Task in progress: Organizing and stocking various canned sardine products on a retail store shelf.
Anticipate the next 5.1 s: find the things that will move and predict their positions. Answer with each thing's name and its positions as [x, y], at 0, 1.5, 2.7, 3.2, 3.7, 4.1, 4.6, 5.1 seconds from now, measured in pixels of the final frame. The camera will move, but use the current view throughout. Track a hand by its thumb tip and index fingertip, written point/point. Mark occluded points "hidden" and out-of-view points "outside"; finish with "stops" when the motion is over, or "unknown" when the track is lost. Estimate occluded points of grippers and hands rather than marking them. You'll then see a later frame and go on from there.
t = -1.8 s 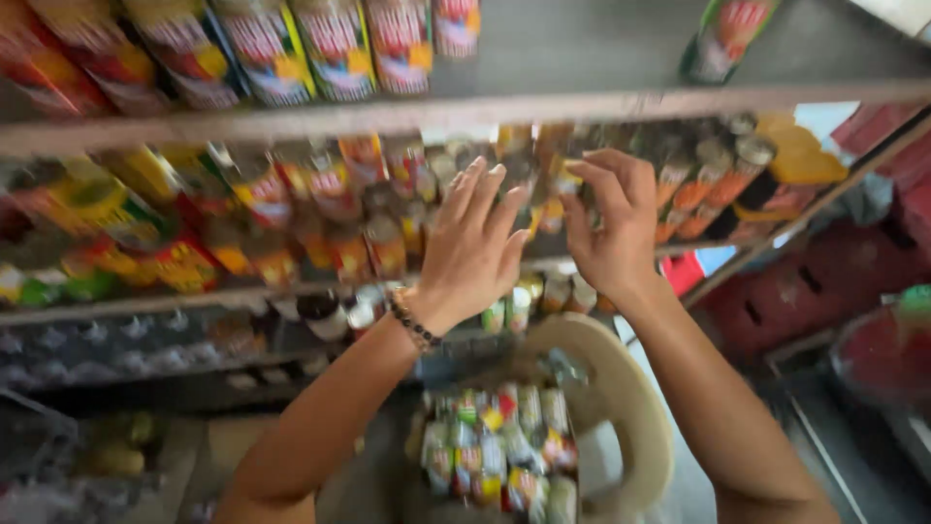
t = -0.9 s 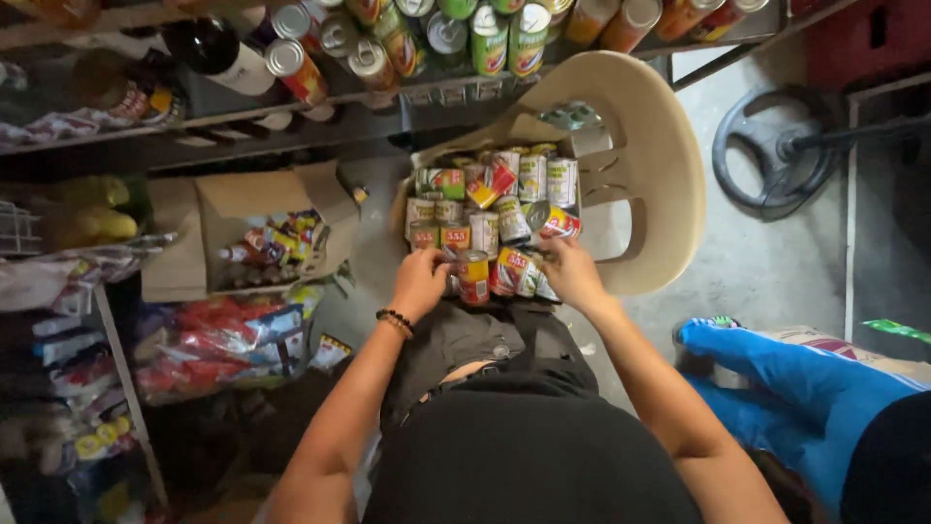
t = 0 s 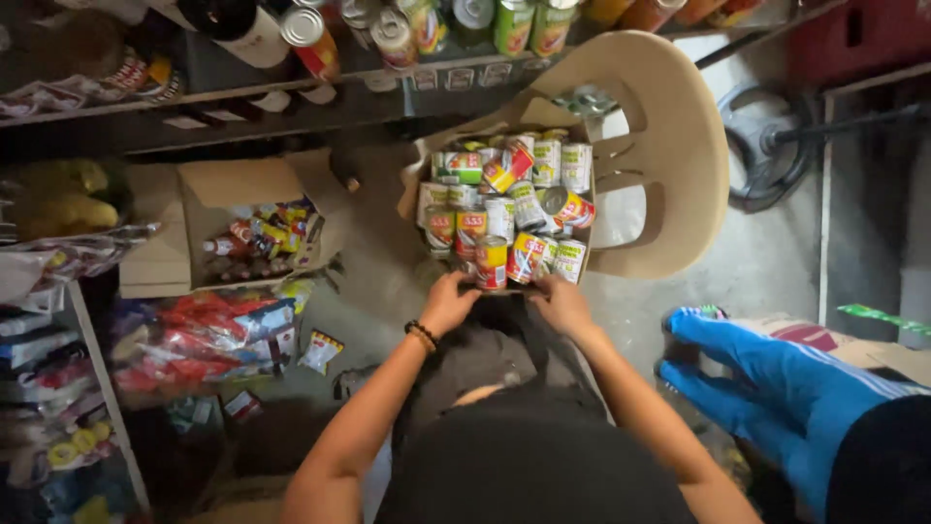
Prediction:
red and yellow 555 sardine can: [492, 263] [511, 278] [479, 259] [479, 264] [476, 263] [466, 274] stops
left hand: [479, 291]/[471, 277] [512, 275]/[481, 271] [500, 262]/[467, 265] [494, 264]/[465, 261] [498, 265]/[460, 248] [467, 221]/[448, 230] [401, 97]/[369, 85] [394, 62]/[350, 40]
right hand: [532, 297]/[537, 281] [612, 274]/[607, 254] [545, 232]/[557, 201] [545, 230]/[559, 203] [545, 232]/[560, 196] [539, 230]/[548, 194] [521, 254]/[530, 224] [543, 245]/[556, 213]

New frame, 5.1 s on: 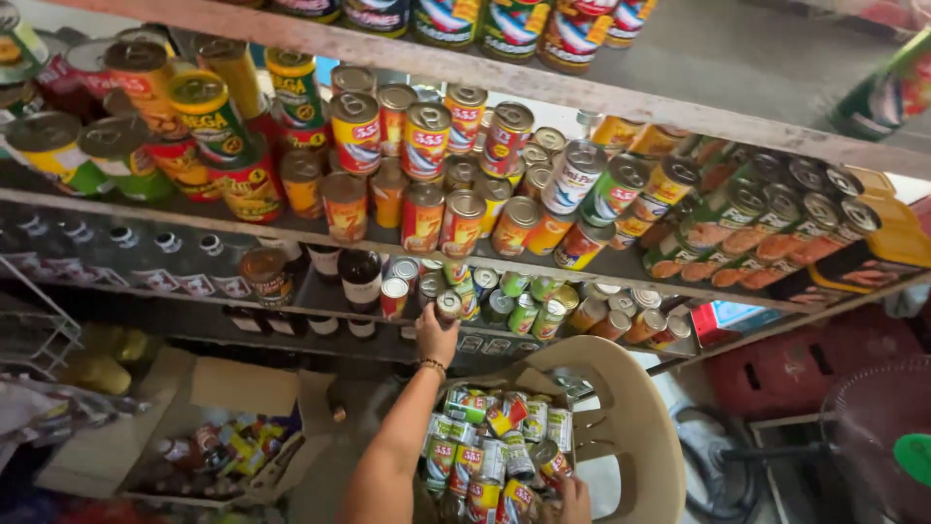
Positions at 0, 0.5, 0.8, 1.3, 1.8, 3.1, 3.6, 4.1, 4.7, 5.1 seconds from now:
red Family's Brand sardine can: [447, 309] [448, 318] [469, 356] [522, 451] [559, 424] [534, 406] [560, 367] [751, 13] outside outside
left hand: [460, 319]/[435, 300] [464, 324]/[440, 307] [487, 366]/[465, 345] [533, 467]/[512, 444] [560, 470]/[543, 409] [537, 453]/[518, 389] [565, 419]/[552, 346] [704, 98]/outside [650, 99]/[649, 35] [651, 103]/[650, 53]
right hand: [543, 499]/[557, 466] [546, 512]/[560, 479] [548, 476]/[561, 454] [527, 481]/[524, 452] [571, 449]/[560, 418] [547, 431]/[535, 391] [564, 393]/[560, 357] [731, 60]/outside [651, 20]/outside [654, 26]/outside

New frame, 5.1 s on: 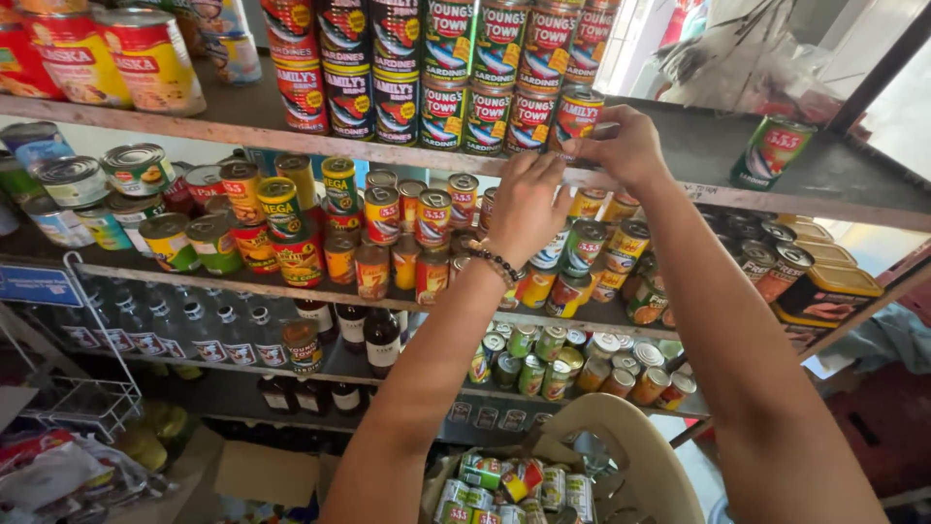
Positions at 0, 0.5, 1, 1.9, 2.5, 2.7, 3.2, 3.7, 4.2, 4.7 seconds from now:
red Family's Brand sardine can: [576, 119] [560, 135] stops
red and yellow 555 sardine can: hidden hidden hidden outside outside outside outside outside [637, 461] [825, 203]
left hand: [567, 189]/[560, 161] [549, 358]/[545, 343] outside/[517, 519] outside outside outside outside outside [657, 488]/[621, 448] [762, 240]/[739, 191]
right hand: [570, 146]/[591, 119] [580, 362]/[582, 351] outside/[581, 519] outside outside outside outside outside [645, 486]/[638, 458] [750, 240]/[765, 205]

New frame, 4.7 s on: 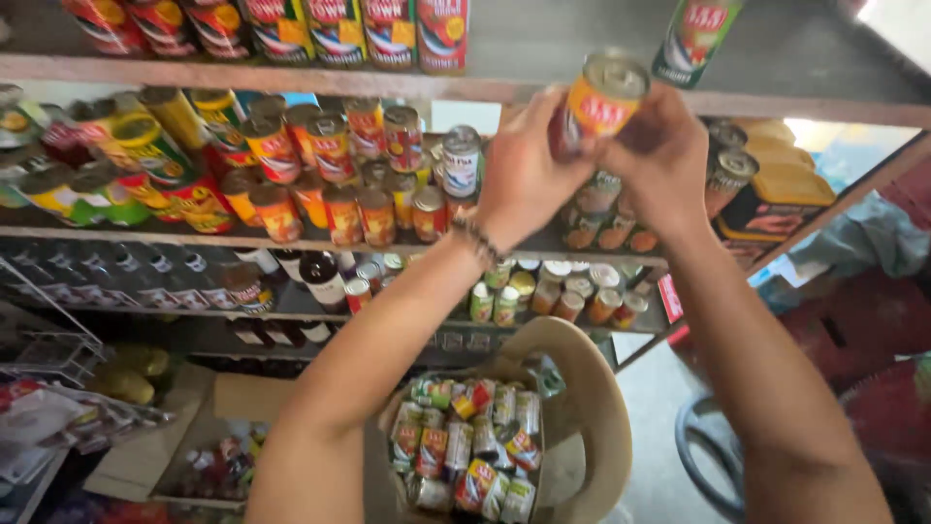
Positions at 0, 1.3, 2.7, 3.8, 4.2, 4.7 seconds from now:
red and yellow 555 sardine can: [596, 106] hidden hidden hidden [555, 61] [555, 61]
red and yellow 555 sardine can: [474, 485] [474, 485] [498, 506] [515, 401] [530, 299] outside
right hand: [585, 147]/[608, 104] [640, 120]/[649, 106] [511, 517]/[507, 487] [521, 408]/[523, 384] [532, 319]/[541, 285] [611, 26]/outside

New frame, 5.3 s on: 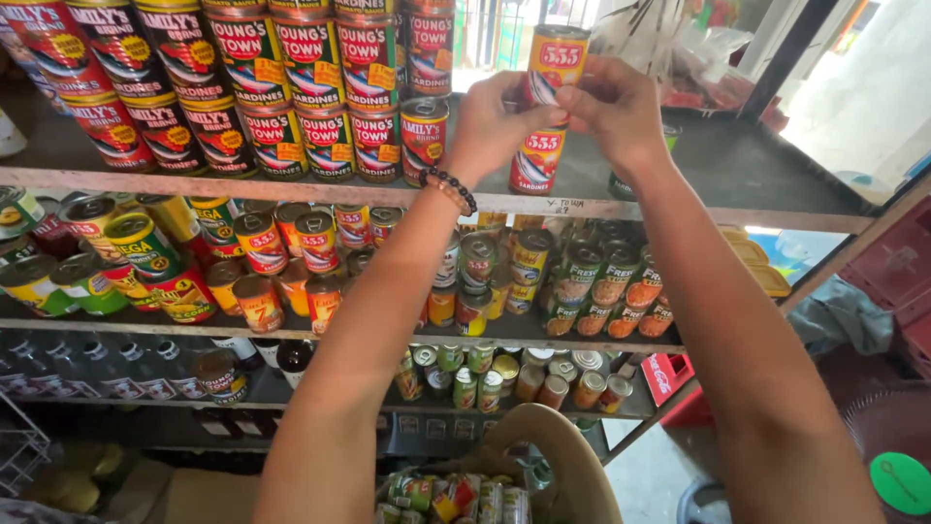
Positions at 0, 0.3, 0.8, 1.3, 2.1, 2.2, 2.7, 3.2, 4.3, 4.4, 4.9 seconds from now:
red and yellow 555 sardine can: [554, 70] [552, 75] [545, 111] hidden hidden hidden hidden hidden [561, 57] stops
red and yellow 555 sardine can: outside outside outside outside outside outside outside outside [553, 192] [591, 115] outside
left hand: [558, 114]/[547, 85] [555, 124]/[541, 97] [539, 173]/[523, 155] [489, 345]/[486, 331] outside/[422, 523] outside outside outside [562, 225]/[546, 180] [597, 158]/[578, 106] outside
right hand: [565, 92]/[572, 64] [560, 110]/[561, 95] [561, 171]/[567, 152] [514, 345]/[515, 330] outside outside outside outside [545, 249]/[546, 217] [570, 188]/[572, 151] outside

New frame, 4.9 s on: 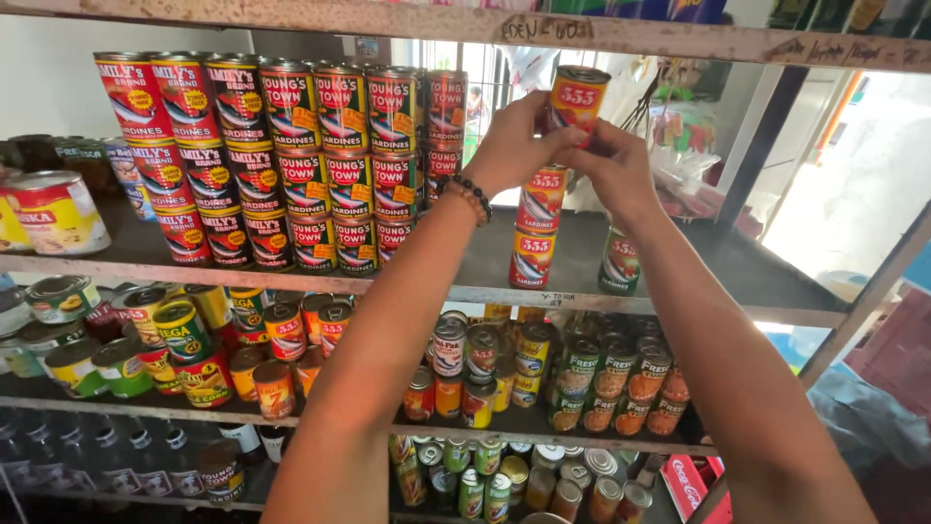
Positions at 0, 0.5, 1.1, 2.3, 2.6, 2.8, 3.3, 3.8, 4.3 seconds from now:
red and yellow 555 sardine can: [532, 258] [532, 258] [525, 250] [468, 220] [467, 221] [466, 219] [467, 219] [458, 225] hidden
red and yellow 555 sardine can: [541, 199] [541, 199] [534, 189] [472, 170] [470, 170] [468, 169] [469, 170] [459, 197] hidden
red and yellow 555 sardine can: [575, 106] [549, 124] [546, 120] [477, 126] [475, 126] [472, 127] [472, 136] hidden hidden
left hand: [580, 138]/[565, 112] [561, 143]/[529, 126] [524, 240]/[509, 248] [507, 299]/[495, 269] [506, 298]/[495, 267] [505, 299]/[494, 267] [506, 305]/[496, 268] [502, 338]/[498, 313] outside
right hand: [566, 157]/[565, 134] [552, 163]/[550, 146] [530, 247]/[536, 231] [466, 230]/[482, 196] [460, 228]/[482, 196] [458, 227]/[479, 195] [462, 238]/[480, 205] [500, 302]/[502, 291] outside

